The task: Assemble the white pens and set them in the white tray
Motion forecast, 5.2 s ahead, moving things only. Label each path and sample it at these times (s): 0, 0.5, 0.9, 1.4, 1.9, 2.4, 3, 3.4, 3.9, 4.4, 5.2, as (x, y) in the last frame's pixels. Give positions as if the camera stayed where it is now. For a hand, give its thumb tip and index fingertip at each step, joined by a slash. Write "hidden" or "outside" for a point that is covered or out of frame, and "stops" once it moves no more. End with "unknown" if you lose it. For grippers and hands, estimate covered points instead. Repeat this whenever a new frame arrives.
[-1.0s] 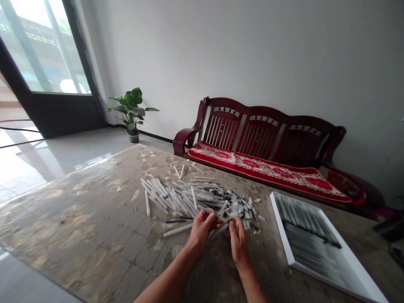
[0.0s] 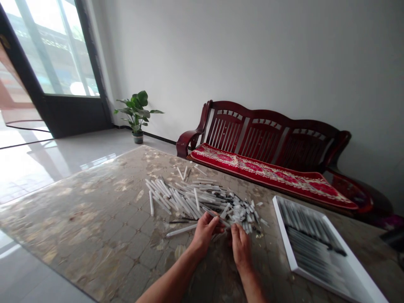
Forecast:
white pen: (220, 221) (216, 220) (213, 216) (214, 215) (222, 220) (223, 222) (239, 225) (306, 233) (305, 234) (304, 235) hidden
left hand: (221, 217)/(218, 218) (223, 223)/(219, 223) (215, 222)/(221, 217) (216, 212)/(216, 213) (219, 215)/(218, 216) (223, 219)/(221, 220) (231, 234)/(229, 231) (230, 230)/(228, 231) (227, 225)/(225, 226) (222, 220)/(221, 220) (213, 212)/(212, 212)
right hand: (232, 223)/(229, 232) (242, 224)/(235, 236) (244, 227)/(238, 226) (246, 234)/(242, 231) (241, 227)/(237, 224) (235, 227)/(231, 225) (249, 229)/(243, 227) (317, 233)/(311, 233) unknown

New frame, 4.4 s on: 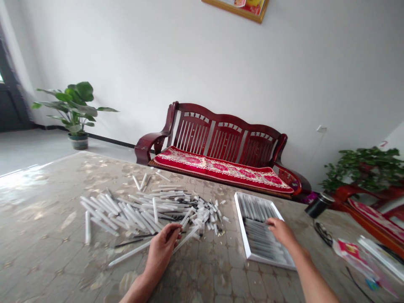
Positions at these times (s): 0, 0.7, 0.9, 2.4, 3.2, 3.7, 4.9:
white pen: (186, 239) (186, 239) (186, 239) (159, 218) (159, 222) (165, 222) (167, 223)
black pen refill: hidden hidden hidden (197, 199) (199, 212) (188, 219) hidden
left hand: (182, 229)/(181, 228) (171, 223)/(171, 223) (169, 223)/(170, 223) (171, 220)/(173, 222) (171, 218)/(168, 221) (176, 220)/(172, 222) (176, 222)/(175, 222)
right hand: (269, 228)/(263, 224) (202, 230)/(194, 232) (192, 235)/(183, 238) (208, 199)/(204, 198) (191, 215)/(193, 214) (186, 221)/(187, 222) (211, 228)/(209, 228)

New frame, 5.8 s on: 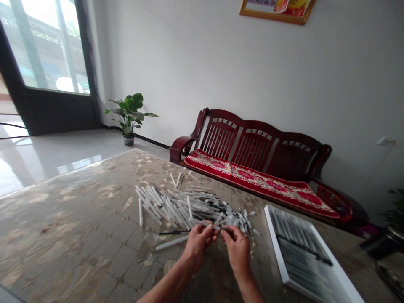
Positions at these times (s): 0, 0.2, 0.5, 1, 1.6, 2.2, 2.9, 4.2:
white pen: (207, 225) (208, 226) (209, 228) (212, 230) (213, 231) (213, 231) (219, 244) (216, 228)
left hand: (214, 226)/(211, 225) (215, 227)/(211, 227) (215, 227)/(211, 228) (217, 228)/(213, 229) (219, 230)/(215, 231) (222, 232)/(217, 232) (224, 234)/(225, 245) (215, 226)/(211, 226)
right hand: (223, 230)/(222, 229) (223, 231)/(221, 230) (223, 230)/(221, 235) (225, 229)/(222, 241) (225, 230)/(222, 240) (227, 229)/(221, 241) (244, 225)/(241, 230) (229, 232)/(233, 230)

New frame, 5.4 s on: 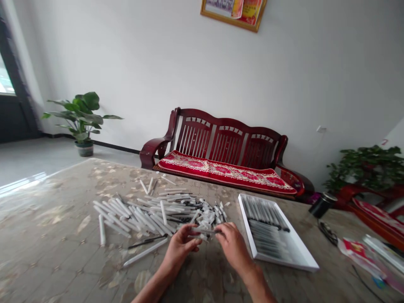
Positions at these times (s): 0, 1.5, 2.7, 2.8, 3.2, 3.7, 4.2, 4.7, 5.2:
white pen: hidden (188, 224) (177, 225) (178, 224) (173, 223) (172, 222) (191, 231) (181, 223) (183, 222)
black pen refill: hidden hidden hidden (203, 212) (209, 223) (207, 225) (205, 234) hidden hidden
left hand: (200, 238)/(196, 228) (180, 221)/(183, 228) (179, 219)/(179, 221) (178, 219)/(178, 222) (173, 217)/(173, 224) (173, 217)/(172, 223) (191, 224)/(190, 228) (183, 218)/(180, 222) (183, 218)/(180, 223)
right hand: (220, 233)/(214, 232) (187, 220)/(187, 212) (204, 207)/(202, 210) (208, 209)/(205, 211) (219, 223)/(215, 224) (219, 227)/(215, 229) (203, 235)/(204, 235) (212, 235)/(205, 236) (202, 221)/(202, 220)

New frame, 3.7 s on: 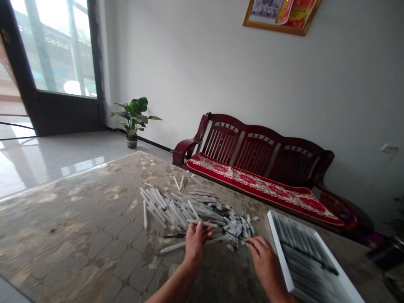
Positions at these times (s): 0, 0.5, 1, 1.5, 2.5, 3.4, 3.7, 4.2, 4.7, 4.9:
white pen: (203, 223) (221, 237) (211, 226) (213, 226) (214, 228) (218, 231) (218, 232) (218, 232) (220, 239) (219, 254)
black pen refill: (235, 236) (235, 245) hidden hidden hidden hidden hidden hidden hidden hidden
left hand: (203, 218)/(202, 224) (222, 230)/(218, 234) (213, 222)/(209, 225) (213, 222)/(209, 225) (215, 226)/(211, 227) (218, 229)/(213, 230) (221, 230)/(215, 232) (223, 233)/(217, 233) (223, 233)/(226, 249) (226, 240)/(225, 254)
right hand: (249, 242)/(244, 242) (232, 245)/(232, 245) (238, 248)/(231, 246) (231, 230)/(230, 228) (229, 228)/(227, 238) (233, 234)/(227, 241) (234, 234)/(227, 241) (232, 236)/(228, 245) (239, 232)/(238, 253) (236, 231)/(233, 245)

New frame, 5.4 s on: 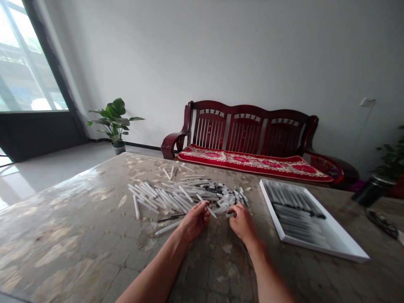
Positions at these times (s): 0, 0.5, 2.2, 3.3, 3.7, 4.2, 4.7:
white pen: (207, 207) (204, 205) (212, 206) (304, 225) (291, 220) hidden hidden
left hand: (208, 202)/(208, 203) (207, 202)/(206, 201) (210, 206)/(208, 205) (222, 218)/(218, 217) (219, 216)/(217, 216) (210, 213)/(212, 212) (208, 214)/(212, 213)
right hand: (234, 217)/(227, 214) (229, 209)/(227, 207) (219, 207)/(220, 209) (321, 233)/(311, 229) (303, 224)/(295, 222) (226, 213)/(219, 208) (220, 213)/(217, 209)

